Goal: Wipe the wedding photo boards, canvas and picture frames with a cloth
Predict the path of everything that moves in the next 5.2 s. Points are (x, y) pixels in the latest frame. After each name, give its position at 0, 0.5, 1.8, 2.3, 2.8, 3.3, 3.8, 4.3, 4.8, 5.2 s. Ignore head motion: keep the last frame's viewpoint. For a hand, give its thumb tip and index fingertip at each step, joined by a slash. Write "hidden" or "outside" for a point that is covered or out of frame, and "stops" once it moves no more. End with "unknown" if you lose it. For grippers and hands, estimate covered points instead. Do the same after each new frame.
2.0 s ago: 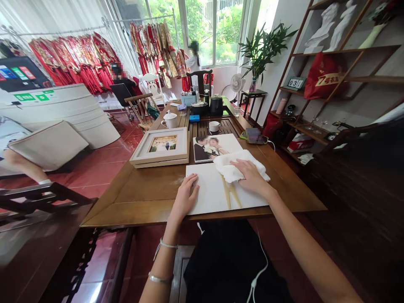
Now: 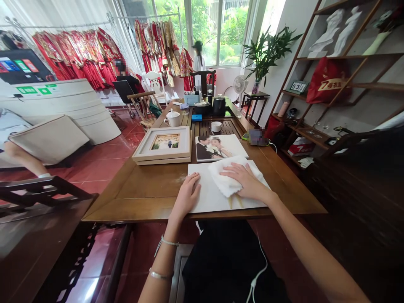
white cleaning cloth: (237, 176) (226, 174) (230, 195) (223, 179) (214, 183) (232, 200) (251, 165) (265, 196) (255, 173) (253, 169)
left hand: (199, 184)/(203, 176) (199, 184)/(202, 176) (198, 184)/(202, 175) (198, 184)/(199, 174) (194, 179)/(195, 168) (200, 185)/(203, 176) (201, 185)/(203, 176) unknown
right hand: (238, 193)/(221, 179) (230, 191)/(211, 179) (235, 217)/(211, 198) (229, 198)/(210, 182) (211, 203)/(195, 187) (241, 221)/(220, 201) (245, 175)/(237, 163) (270, 217)/(246, 194) (252, 184)/(241, 170) (252, 182)/(240, 168)

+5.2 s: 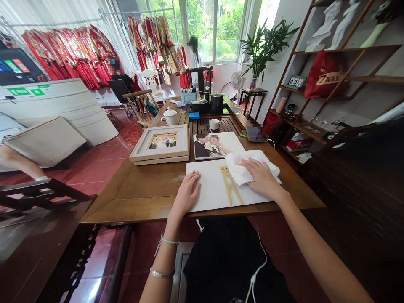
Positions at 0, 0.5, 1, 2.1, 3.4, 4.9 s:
white cleaning cloth: (252, 167) (263, 192) (243, 166) (234, 167) (233, 172) (226, 169)
right hand: (251, 179)/(239, 166) (266, 213)/(245, 190) (237, 175)/(228, 162) (232, 178)/(221, 165) (229, 185)/(217, 169) (224, 183)/(208, 168)

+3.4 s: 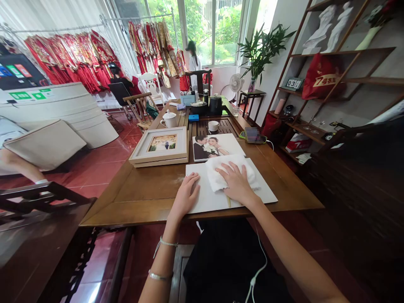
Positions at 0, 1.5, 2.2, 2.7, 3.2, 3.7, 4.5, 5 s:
white cleaning cloth: (232, 173) (225, 171) (229, 186) (222, 175) (231, 196) (221, 171) (223, 181) (211, 182)
left hand: (199, 186)/(202, 177) (199, 185)/(202, 177) (199, 185)/(202, 178) (199, 186)/(203, 178) (198, 186)/(203, 178) (199, 186)/(202, 177) (197, 183)/(200, 175) (196, 181)/(191, 168)
right hand: (228, 187)/(216, 170) (223, 185)/(207, 170) (232, 206)/(209, 185) (223, 192)/(204, 176) (237, 220)/(208, 199) (217, 185)/(202, 171) (224, 197)/(205, 179) (210, 198)/(193, 185)

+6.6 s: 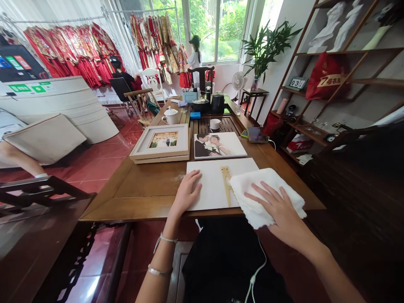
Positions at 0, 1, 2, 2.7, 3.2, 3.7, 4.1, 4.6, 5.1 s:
white cleaning cloth: (266, 195) (263, 192) (256, 181) (250, 170) (253, 178) (261, 191) (248, 171) (251, 190) (245, 180)
right hand: (277, 220)/(246, 195) (272, 215)/(244, 191) (261, 200)/(239, 181) (248, 183)/(233, 169) (250, 192)/(234, 174) (265, 213)/(240, 189) (241, 182)/(230, 167) (251, 210)/(231, 188) (240, 195)/(227, 178)

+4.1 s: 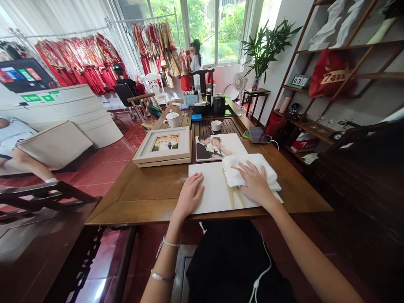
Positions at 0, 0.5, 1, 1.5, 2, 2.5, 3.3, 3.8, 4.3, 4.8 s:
white cleaning cloth: (251, 173) (254, 191) (248, 181) (242, 178) (251, 196) (236, 170) (242, 188) (230, 174) (237, 196) (227, 169)
right hand: (244, 183)/(232, 169) (255, 213)/(234, 190) (244, 197)/(229, 180) (238, 194)/(224, 177) (256, 218)/(232, 199) (231, 182)/(219, 166) (247, 210)/(223, 189) (231, 193)/(213, 178) (246, 222)/(217, 199) (222, 182)/(210, 168)

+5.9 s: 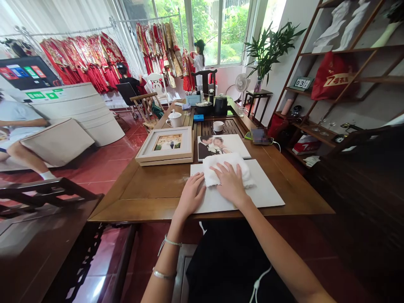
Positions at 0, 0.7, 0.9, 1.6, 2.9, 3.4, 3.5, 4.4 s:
white cleaning cloth: (227, 170) (237, 198) (230, 182) (234, 198) (235, 211) (258, 173) (257, 164) (270, 194)
right hand: (219, 182)/(211, 169) (244, 223)/(217, 201) (230, 200)/(214, 182) (238, 222)/(214, 201) (250, 234)/(226, 221) (261, 191)/(243, 173) (256, 179)/(242, 164) (270, 211)/(251, 191)

